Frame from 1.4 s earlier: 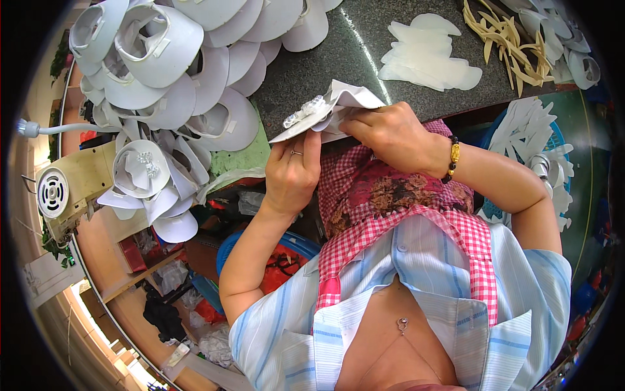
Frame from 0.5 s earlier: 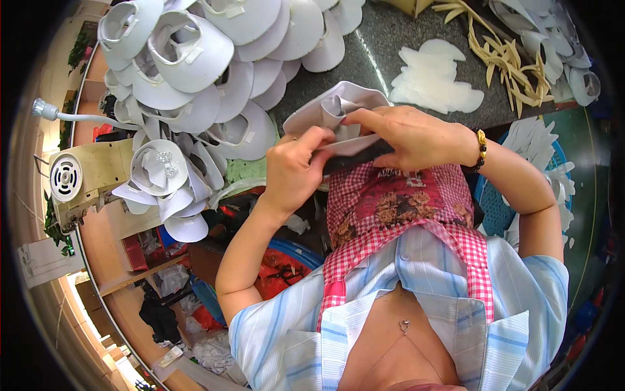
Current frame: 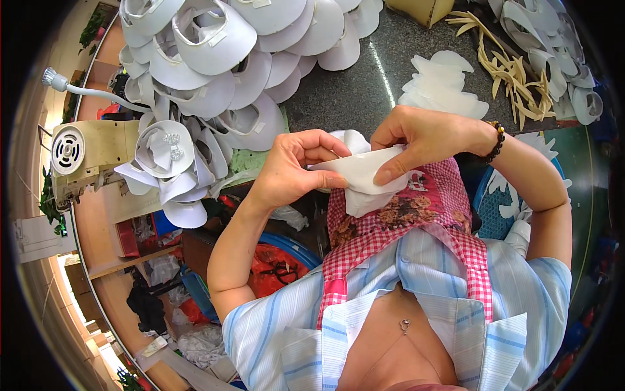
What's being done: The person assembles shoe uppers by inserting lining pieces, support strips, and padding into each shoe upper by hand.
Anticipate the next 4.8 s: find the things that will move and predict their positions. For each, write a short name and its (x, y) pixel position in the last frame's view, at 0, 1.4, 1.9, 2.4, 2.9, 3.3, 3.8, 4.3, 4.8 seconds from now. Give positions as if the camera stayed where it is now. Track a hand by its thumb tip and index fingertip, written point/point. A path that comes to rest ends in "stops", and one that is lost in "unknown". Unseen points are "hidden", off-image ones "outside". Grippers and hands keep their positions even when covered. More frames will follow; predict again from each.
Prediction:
white shoe upper with sparkly bow: (361, 174) (376, 187) (390, 136) (399, 96) (398, 104) stops
left hand: (344, 181)/(345, 154) (367, 208)/(361, 184) (361, 194)/(367, 166) (376, 109)/(384, 76) (487, 77)/(507, 65) (487, 76)/(483, 68) (485, 74)/(482, 68) (475, 64)/(474, 60) (485, 66)/(484, 64)
right hand: (381, 183)/(378, 167) (397, 202)/(385, 180) (430, 99)/(421, 66) (503, 78)/(513, 81) (503, 83)/(507, 88) (496, 90)/(503, 96) (501, 107)/(508, 102) (506, 100)/(511, 97) (487, 69)/(495, 56)

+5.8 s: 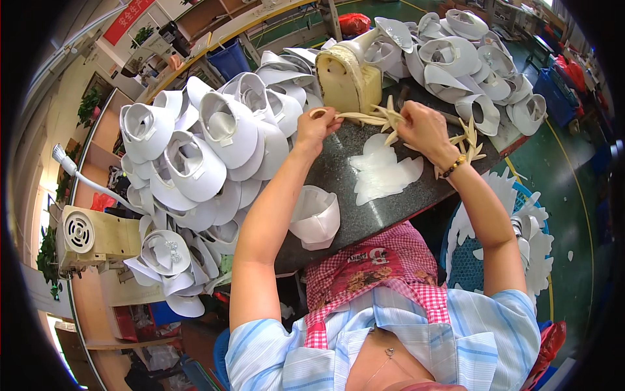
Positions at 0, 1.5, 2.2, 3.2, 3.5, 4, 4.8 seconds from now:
tangled bunch of beige padding strips: (420, 132) (441, 138) (430, 149) (441, 132) (439, 132) (439, 130) (443, 128)
beige padding strip: hidden hidden hidden (332, 149) (331, 144) (325, 150) (323, 159)
beige padding strip: hidden hidden hidden hidden hidden (335, 123) (338, 139)
left hand: (333, 109)/(334, 111) (354, 120)/(350, 115) (347, 141)/(348, 129) (326, 170)/(334, 151) (336, 162)/(334, 142) (328, 126)/(328, 124) (327, 150)/(325, 138)
right hand: (402, 119)/(408, 118) (363, 125)/(365, 124) (367, 132)/(366, 126) (357, 128)/(361, 125) (354, 130)/(361, 127) (346, 126)/(354, 123) (344, 121)/(352, 116)

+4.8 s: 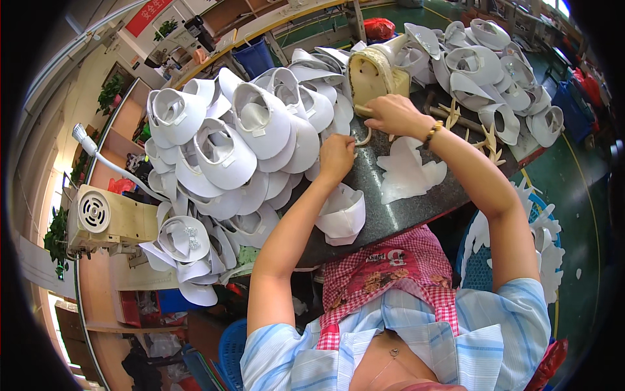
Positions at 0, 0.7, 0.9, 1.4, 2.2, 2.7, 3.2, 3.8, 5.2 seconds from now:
tangled bunch of beige padding strips: (469, 133) (450, 158) (437, 158) (445, 149) (480, 142) (481, 149) (476, 140) (474, 146) (484, 149)
beige padding strip: hidden (366, 113) (386, 114) (376, 116) (421, 121) stops
beige padding strip: hidden hidden hidden hidden hidden (444, 106) (402, 126) stops
beige padding strip: hidden hidden hidden hidden hidden hidden (459, 94) (434, 105) (384, 104)
left hand: (353, 149)/(352, 137) (372, 128)/(370, 124) (387, 123)/(391, 119) (395, 120)/(394, 121) (410, 115)/(405, 109) (445, 114)/(444, 113) (409, 101)/(404, 100) (434, 115)/(436, 116) (393, 107)/(395, 107)
right hand: (372, 121)/(380, 117) (399, 118)/(392, 129) (396, 105)/(395, 129) (414, 128)/(408, 124) (473, 109)/(465, 100) (455, 119)/(451, 114) (480, 98)/(474, 95) (452, 105)/(449, 105) (417, 118)/(419, 121)

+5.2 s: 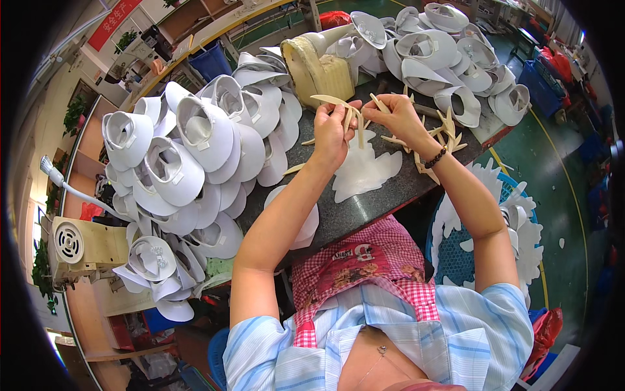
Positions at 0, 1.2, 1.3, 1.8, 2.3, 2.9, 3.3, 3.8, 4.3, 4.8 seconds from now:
white shoe upper with sparkly bow: (303, 225) (303, 225) (303, 225) (303, 225) (303, 225) (303, 225) (303, 225) (303, 225) (303, 225) (293, 216)
beige padding strip: (377, 102) (361, 90) (357, 90) hidden hidden (369, 89) stops
beige padding strip: (330, 100) (317, 94) (313, 98) (309, 97) (316, 91) (319, 94) (322, 97) (290, 102) (301, 120) (301, 120)
beige padding strip: (348, 119) (333, 119) (328, 123) (324, 121) (326, 126) (327, 132) (344, 133) (334, 128) stops
beige padding strip: hidden hidden hidden hidden hidden hidden hidden (390, 119) (394, 137) (309, 220)
left hand: (339, 102)/(342, 101) (326, 101)/(328, 101) (322, 103)/(325, 104) (318, 101)/(321, 102) (323, 101)/(319, 101) (326, 104)/(325, 103) (330, 104)/(329, 105) (295, 110)/(294, 105) (309, 148)/(300, 140) (313, 250)/(320, 233)
right hand: (365, 111)/(368, 113) (366, 84)/(366, 87) (361, 85)/(362, 83) (341, 95)/(346, 103) (357, 101)/(361, 107) (328, 108)/(339, 118) (341, 113)/(348, 123) (388, 103)/(392, 106) (393, 117)/(379, 125) (302, 213)/(308, 206)

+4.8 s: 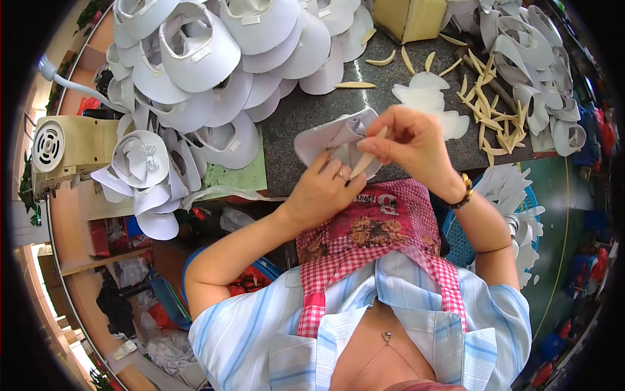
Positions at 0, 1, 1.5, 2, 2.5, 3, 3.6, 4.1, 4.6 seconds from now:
white shoe upper with sparkly bow: (337, 140) (355, 146) (355, 142) (353, 144) (358, 144) (357, 154) (365, 156) (382, 148) (366, 137)
beige padding strip: (368, 154) (364, 168) (364, 163) (356, 167) hidden hidden hidden hidden hidden
left hand: (347, 187)/(361, 171) (360, 198)/(360, 174) (361, 195)/(360, 170) (363, 192)/(358, 173) (364, 196)/(359, 172) (356, 209)/(359, 188) (365, 198)/(362, 191) (384, 190)/(379, 169) (379, 179)/(372, 172)
right hand: (363, 142)/(371, 136) (381, 162)/(380, 154) (380, 157)/(383, 152) (380, 182)/(366, 161) (379, 173)/(371, 162) (379, 180)/(373, 172) (398, 179)/(377, 169) (414, 177)/(404, 161) (402, 171)/(386, 153)

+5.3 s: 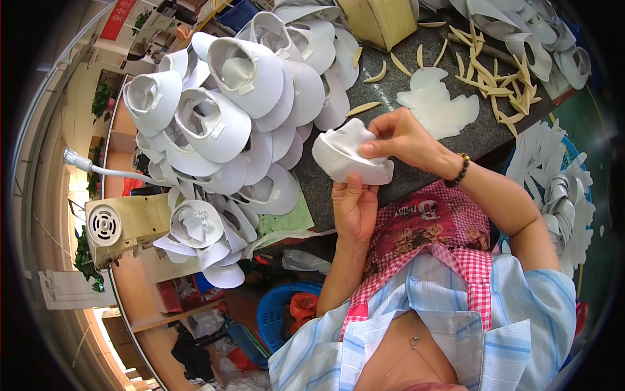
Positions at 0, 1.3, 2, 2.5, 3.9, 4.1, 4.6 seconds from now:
white shoe upper with sparkly bow: (352, 154) (339, 173) (357, 178) (361, 188) (372, 163) (368, 158) (374, 166)
left hand: (351, 177)/(346, 151) (338, 205)/(333, 169) (362, 205)/(357, 184) (368, 221)/(360, 196) (347, 168)/(347, 163) (351, 164)/(350, 167) (356, 176)/(355, 177)
right hand: (361, 151)/(370, 151) (380, 199)/(380, 189) (386, 207)/(385, 192) (376, 197)/(382, 190) (372, 153)/(376, 146) (379, 181)/(388, 163) (389, 195)/(405, 174)

